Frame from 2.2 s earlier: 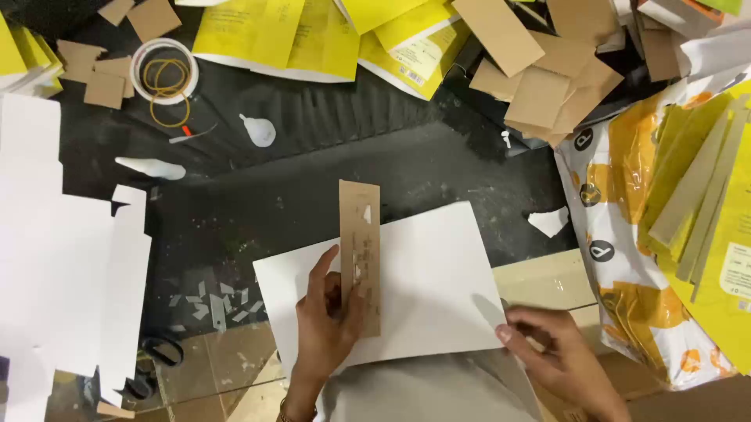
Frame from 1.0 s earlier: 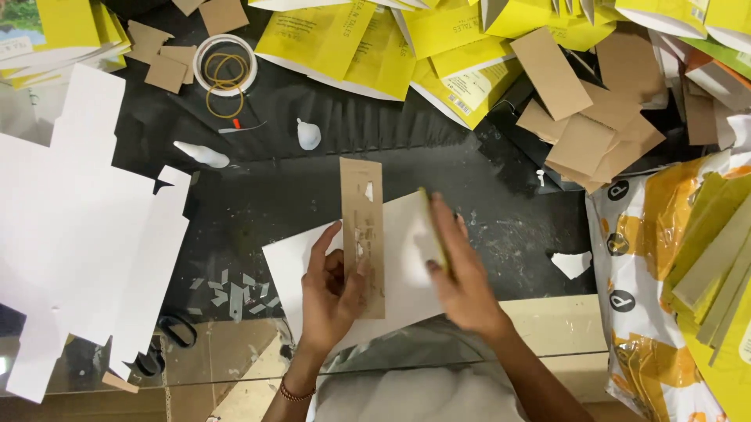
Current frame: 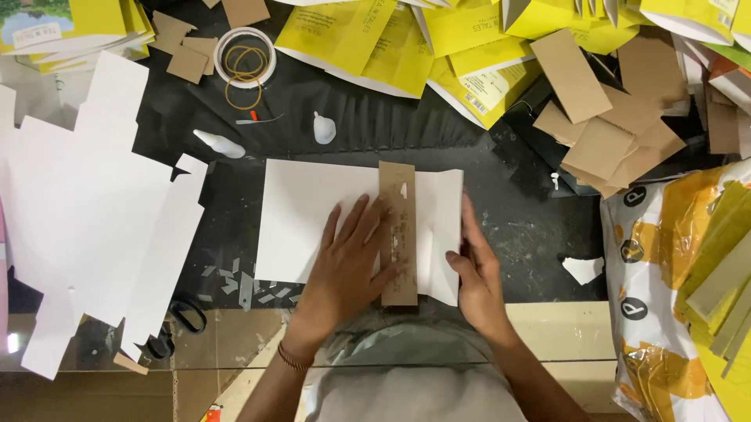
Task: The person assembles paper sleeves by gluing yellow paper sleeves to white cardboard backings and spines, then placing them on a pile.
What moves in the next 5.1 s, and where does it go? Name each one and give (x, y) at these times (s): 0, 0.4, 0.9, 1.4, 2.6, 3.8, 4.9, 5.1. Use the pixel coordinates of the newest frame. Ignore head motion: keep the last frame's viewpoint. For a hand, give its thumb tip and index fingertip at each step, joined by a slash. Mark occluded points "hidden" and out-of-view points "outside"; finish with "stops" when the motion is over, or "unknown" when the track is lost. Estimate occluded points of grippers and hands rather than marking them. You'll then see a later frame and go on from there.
yellow paper sleeve with white inside: (364, 229) (355, 226) (350, 224) stops
left hand: (403, 262)/(392, 213) (391, 259)/(391, 210) (380, 261)/(391, 207) (376, 263)/(390, 207) (409, 300)/(391, 213) (395, 298)/(391, 213) (397, 301)/(392, 216) (353, 220)/(345, 183)
right hand: (449, 256)/(464, 197) (416, 257)/(412, 201) (398, 252)/(398, 204) (398, 249)/(399, 205) (404, 241)/(398, 197) (407, 244)/(399, 195) (403, 271)/(397, 226) (405, 272)/(401, 205)

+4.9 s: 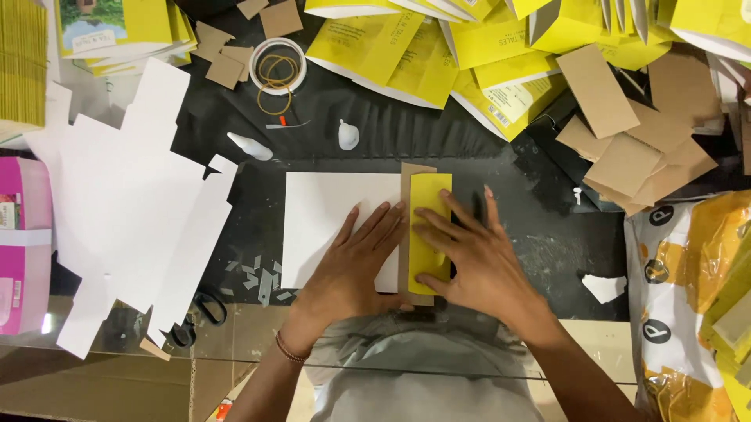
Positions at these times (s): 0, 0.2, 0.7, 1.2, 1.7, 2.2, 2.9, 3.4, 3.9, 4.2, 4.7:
small translucent glue bottle with nozzle: (349, 136) (349, 136) (334, 125) (356, 257) (373, 276) (371, 280) (371, 279) (371, 272) (374, 244) (372, 228) (373, 201)
left hand: (409, 304)/(408, 220) (370, 222)/(365, 186) (350, 125)/(343, 113) (377, 258)/(372, 240) (396, 286)/(385, 270) (395, 289)/(385, 277) (394, 288)/(384, 275) (396, 276)/(384, 266) (398, 250)/(387, 236) (397, 230)/(384, 220) (398, 204)/(387, 194)
right hand: (416, 275)/(413, 230) (419, 276)/(418, 210) (423, 260)/(421, 226) (428, 261)/(426, 229) (424, 263)/(427, 228) (423, 264)/(429, 229) stops

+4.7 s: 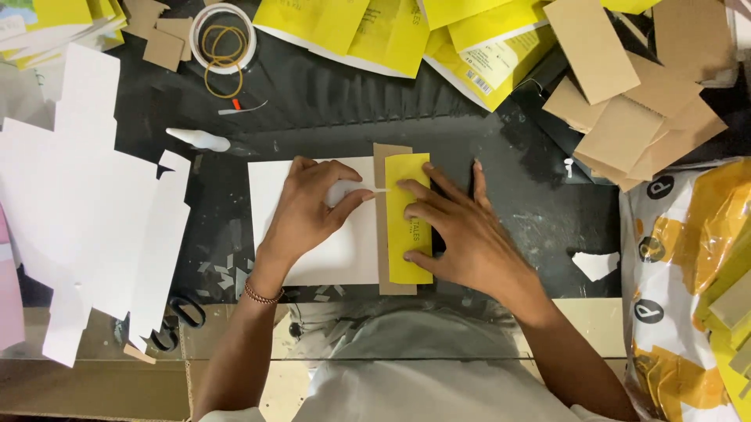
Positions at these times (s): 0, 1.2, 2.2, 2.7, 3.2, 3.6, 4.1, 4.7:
yellow paper sleeve with white inside: (341, 220) (341, 220) (335, 287) (343, 292) (360, 281) stops
small translucent glue bottle with nozzle: (344, 192) (298, 112) (288, 108) stops
left hand: (371, 194)/(357, 184) (312, 109)/(302, 94) (263, 361)/(267, 390) (343, 371)/(305, 288) (362, 294)/(349, 254) (368, 288)/(351, 251) stops
right hand: (408, 257)/(410, 222) (408, 255)/(407, 221) (392, 318)/(387, 286) stops

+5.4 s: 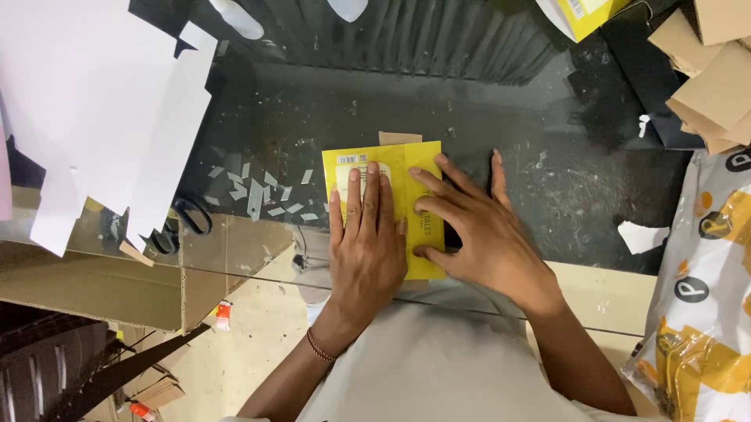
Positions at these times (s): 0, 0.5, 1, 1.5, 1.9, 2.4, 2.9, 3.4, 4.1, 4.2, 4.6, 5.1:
yellow paper sleeve with white inside: (386, 213) (386, 213) (386, 213) (386, 213) (386, 213) (386, 213) (386, 213) (387, 221) (406, 181) (404, 177) (415, 176) (418, 169)
long brown cardboard strip: (400, 138) (400, 138) (400, 138) (400, 138) (400, 138) (400, 138) (400, 138) (403, 139) (465, 241) (469, 235) (488, 213) (496, 203)
left hand: (398, 218)/(386, 177) (398, 218)/(386, 176) (404, 213)/(398, 167) (400, 229)/(405, 194) (398, 275)/(408, 246) (403, 304)/(409, 284) (409, 253)/(411, 221) (400, 171)/(389, 132) (343, 135)/(345, 143) (337, 131)/(343, 145) (341, 133)/(351, 159) (340, 135)/(358, 163)
right hand: (417, 251)/(419, 217) (419, 251)/(419, 215) (418, 252)/(420, 214) (415, 251)/(421, 218) (416, 252)/(424, 218) (418, 254)/(422, 219) (417, 256)/(423, 218) (423, 252)/(431, 223) (482, 240)/(481, 226) (478, 251)/(479, 226) (477, 223)/(490, 202) (482, 222)/(505, 187)

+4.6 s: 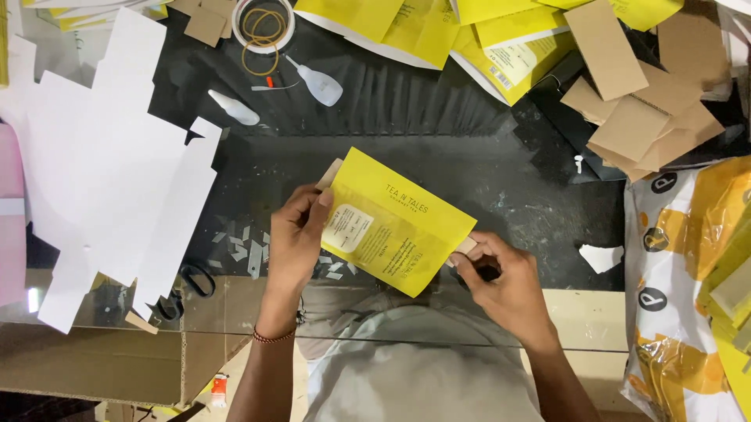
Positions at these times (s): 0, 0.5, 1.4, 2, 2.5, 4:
long brown cardboard strip: (464, 249) (470, 240) (473, 228) (479, 239) (479, 232) (483, 227)
left hand: (326, 193)/(337, 213) (326, 194)/(344, 216) (340, 206)/(351, 211) (356, 227)/(360, 233) (352, 228)/(360, 236) (372, 242)/(375, 250)
right hand: (454, 258)/(461, 238) (457, 257)/(471, 224) (464, 245)/(474, 216) (461, 247)/(479, 220) (473, 244)/(475, 213) (487, 232)/(491, 207)

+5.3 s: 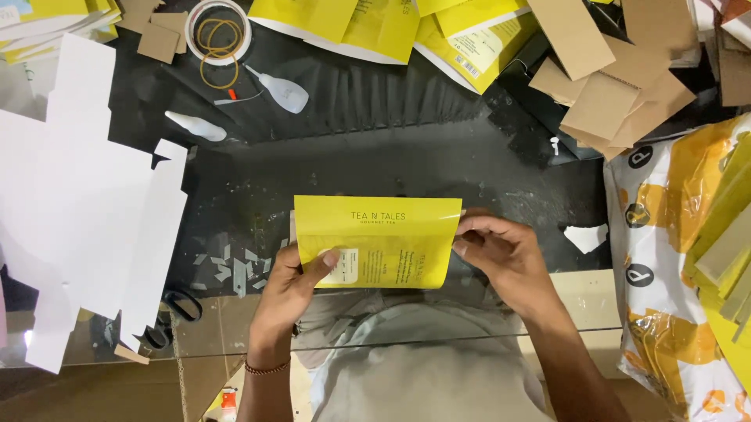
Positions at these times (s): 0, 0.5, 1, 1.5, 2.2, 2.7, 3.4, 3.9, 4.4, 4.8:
yellow paper sleeve with white inside: (375, 241) (377, 237) (378, 246) (372, 257) (367, 261) (373, 273) (357, 245) (306, 235) (270, 235) (330, 228)
long brown cardboard strip: (461, 223) (461, 211) (455, 206) (445, 223) hidden hidden hidden (464, 227) (471, 218) (453, 225)
left hand: (340, 250)/(351, 256) (337, 253)/(352, 252) (328, 262)/(324, 256) (345, 263)/(349, 251) (338, 261)/(343, 251) (342, 260)/(347, 255) (313, 233)/(327, 252) (260, 237)/(273, 241) (189, 251)/(233, 256) (257, 230)/(285, 243)
right hand: (455, 247)/(452, 232) (450, 236)/(455, 219) (450, 235)/(449, 218) (447, 252)/(444, 227) (441, 264)/(427, 246) (431, 279)/(426, 276) (440, 271)/(430, 251) (531, 220)/(528, 193) (533, 215)/(534, 193) (480, 213)/(471, 203)

